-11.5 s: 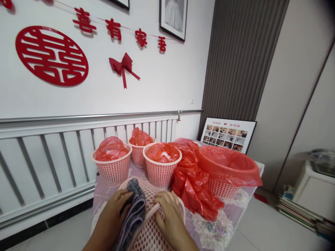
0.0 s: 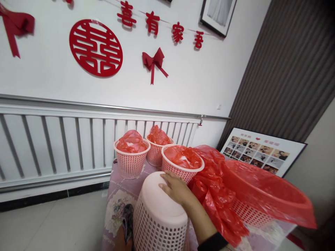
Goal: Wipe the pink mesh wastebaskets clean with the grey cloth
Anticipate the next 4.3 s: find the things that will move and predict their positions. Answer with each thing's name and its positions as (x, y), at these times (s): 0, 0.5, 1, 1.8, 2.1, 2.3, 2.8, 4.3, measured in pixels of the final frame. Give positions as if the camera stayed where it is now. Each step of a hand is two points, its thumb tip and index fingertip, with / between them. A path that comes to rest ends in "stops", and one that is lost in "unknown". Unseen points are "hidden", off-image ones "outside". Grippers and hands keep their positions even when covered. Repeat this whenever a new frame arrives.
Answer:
pink mesh wastebasket: (160, 220) (165, 224) (167, 224) (167, 224) (171, 224) (167, 224) (165, 227) (167, 227)
grey cloth: hidden hidden (138, 196) (146, 202) (149, 205) (136, 205) (128, 225) (134, 229)
right hand: (160, 185)/(161, 174) (162, 191)/(160, 183) (162, 192)/(160, 183) (163, 191)/(160, 183) (163, 191)/(160, 183) (163, 191)/(160, 183) (165, 187)/(163, 179) (165, 186)/(163, 180)

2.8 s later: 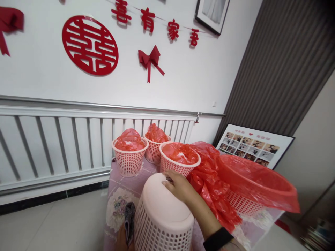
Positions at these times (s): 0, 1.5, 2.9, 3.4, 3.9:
pink mesh wastebasket: (164, 219) (166, 219) (167, 231) (169, 230) (166, 229)
grey cloth: (129, 220) (135, 224) hidden hidden (132, 215)
left hand: (131, 236)/(126, 219) (136, 247)/(133, 227) unknown
right hand: (164, 182)/(162, 174) (164, 181)/(162, 175) (161, 184)/(161, 181) stops

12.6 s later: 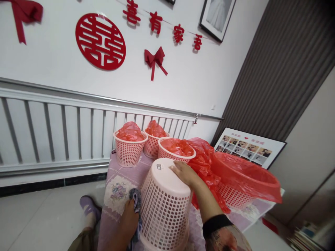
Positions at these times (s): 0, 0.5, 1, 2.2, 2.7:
grey cloth: hidden (152, 180) (137, 205) (145, 180) (134, 195)

